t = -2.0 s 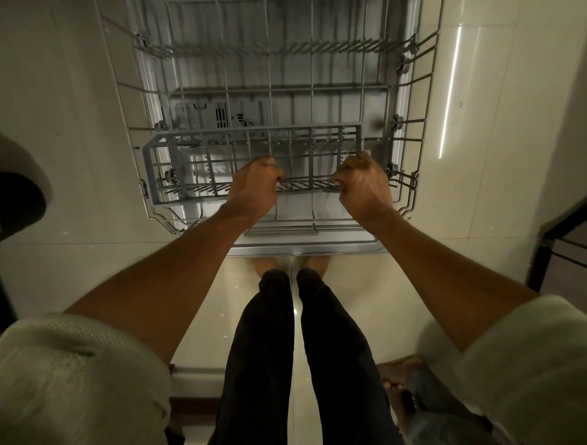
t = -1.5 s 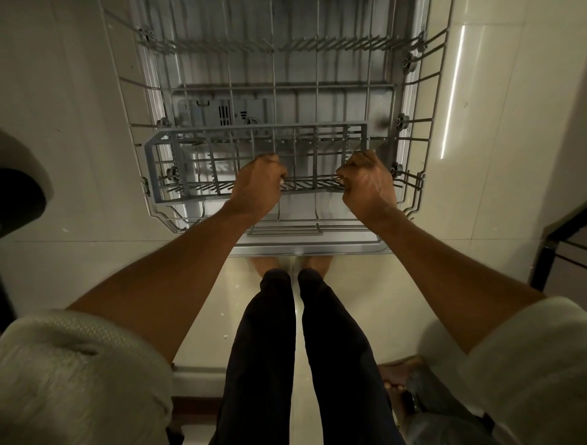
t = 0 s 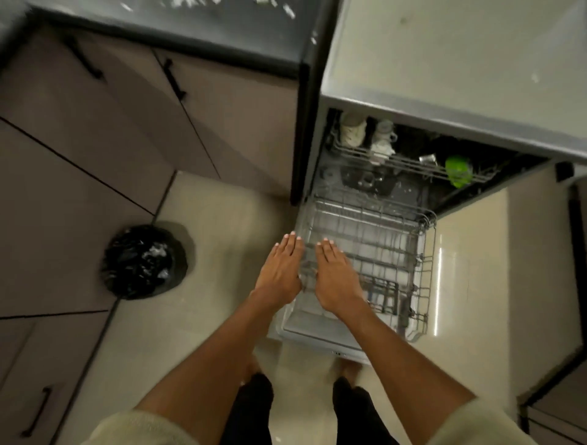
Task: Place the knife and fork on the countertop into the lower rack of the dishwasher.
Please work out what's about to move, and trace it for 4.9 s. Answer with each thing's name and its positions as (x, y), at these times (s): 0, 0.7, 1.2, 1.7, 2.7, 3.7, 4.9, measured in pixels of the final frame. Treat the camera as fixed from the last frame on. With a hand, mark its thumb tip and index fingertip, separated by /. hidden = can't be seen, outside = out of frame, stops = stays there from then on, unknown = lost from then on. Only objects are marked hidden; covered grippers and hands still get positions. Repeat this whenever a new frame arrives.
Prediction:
metal fork: hidden outside outside outside outside outside (49, 44)
left hand: (296, 271)/(296, 233) (51, 138)/(25, 70) outside outside outside outside (59, 48)/(45, 48)
right hand: (317, 267)/(322, 236) (86, 115)/(85, 69) outside outside outside outside (76, 78)/(82, 77)

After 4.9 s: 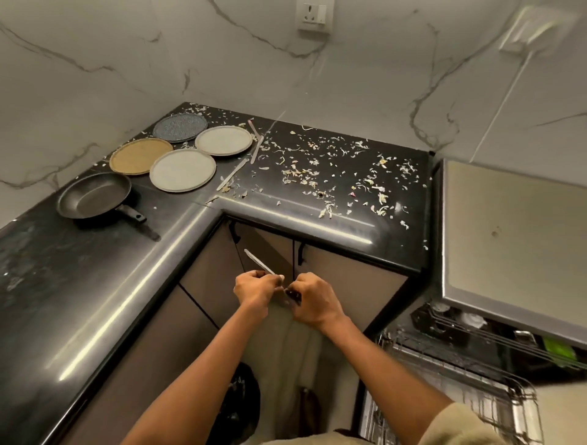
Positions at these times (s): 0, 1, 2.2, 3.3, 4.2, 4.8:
metal fork: (271, 272) outside outside outside outside outside
left hand: (284, 281)/(275, 280) outside outside outside outside outside
right hand: (290, 300)/(290, 296) outside outside outside outside outside

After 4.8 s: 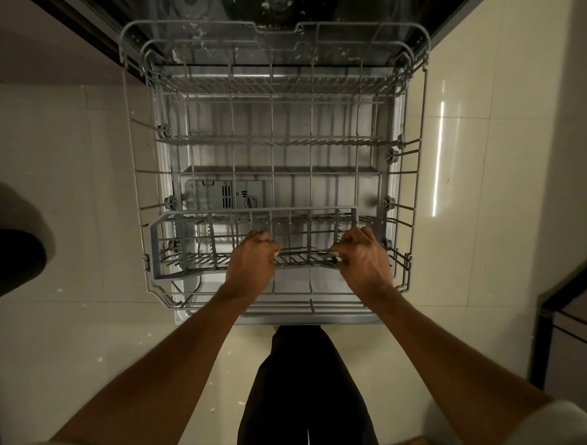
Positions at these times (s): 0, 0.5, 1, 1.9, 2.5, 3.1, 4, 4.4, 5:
left hand: (268, 258)/(276, 253) (269, 252)/(277, 247) (250, 270)/(262, 238) unknown
right hand: (339, 265)/(334, 254) (345, 264)/(335, 247) (335, 277)/(323, 244) unknown

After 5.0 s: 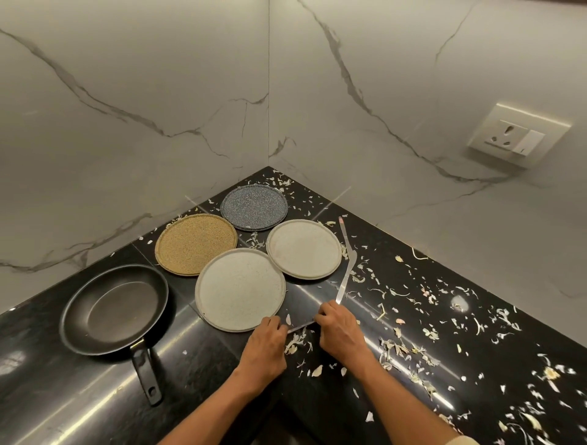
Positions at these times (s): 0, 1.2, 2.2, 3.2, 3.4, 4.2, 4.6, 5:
steel table knife: (302, 327) outside hidden hidden hidden outside outside outside
left hand: (275, 353)/(283, 345) outside unknown
right hand: (328, 330)/(321, 329) outside unknown

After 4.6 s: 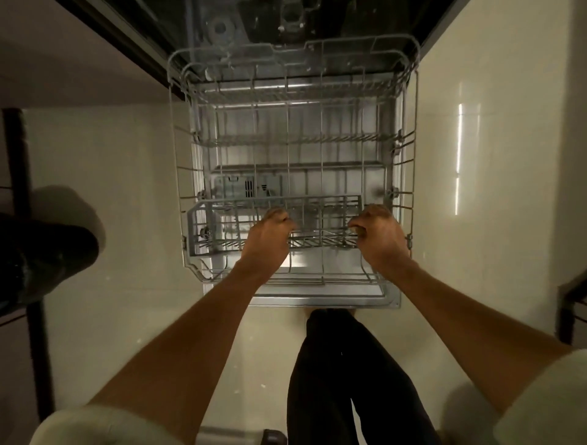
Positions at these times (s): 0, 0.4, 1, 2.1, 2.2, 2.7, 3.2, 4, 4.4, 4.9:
left hand: (276, 237)/(295, 223) (277, 237)/(292, 223) (279, 236)/(292, 224) (272, 235)/(286, 214) (265, 237)/(278, 204) (88, 294)/(57, 227) unknown
right hand: (364, 234)/(351, 230) (351, 232)/(343, 226) (356, 234)/(346, 226) (348, 246)/(339, 226) (336, 246)/(327, 217) (107, 273)/(94, 201) unknown

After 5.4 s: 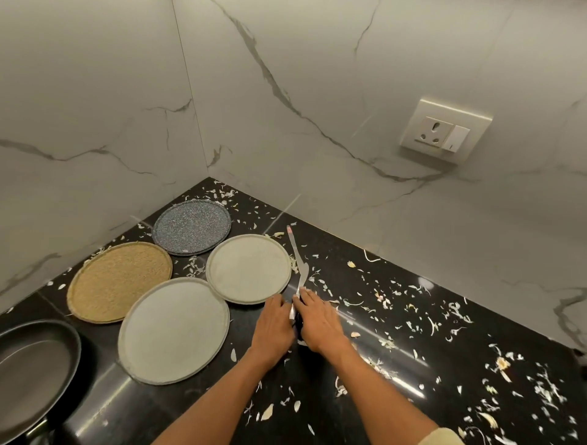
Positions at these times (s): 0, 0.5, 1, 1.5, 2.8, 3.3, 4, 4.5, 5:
steel table knife: (298, 292) (306, 320) (287, 339) (294, 373) outside hidden hidden hidden outside
left hand: (292, 323)/(292, 315) (284, 355)/(286, 345) (257, 356)/(265, 353) (257, 401)/(267, 401) outside unknown
right hand: (300, 320)/(295, 294) (313, 344)/(300, 336) (310, 344)/(305, 342) (324, 383)/(320, 379) outside unknown

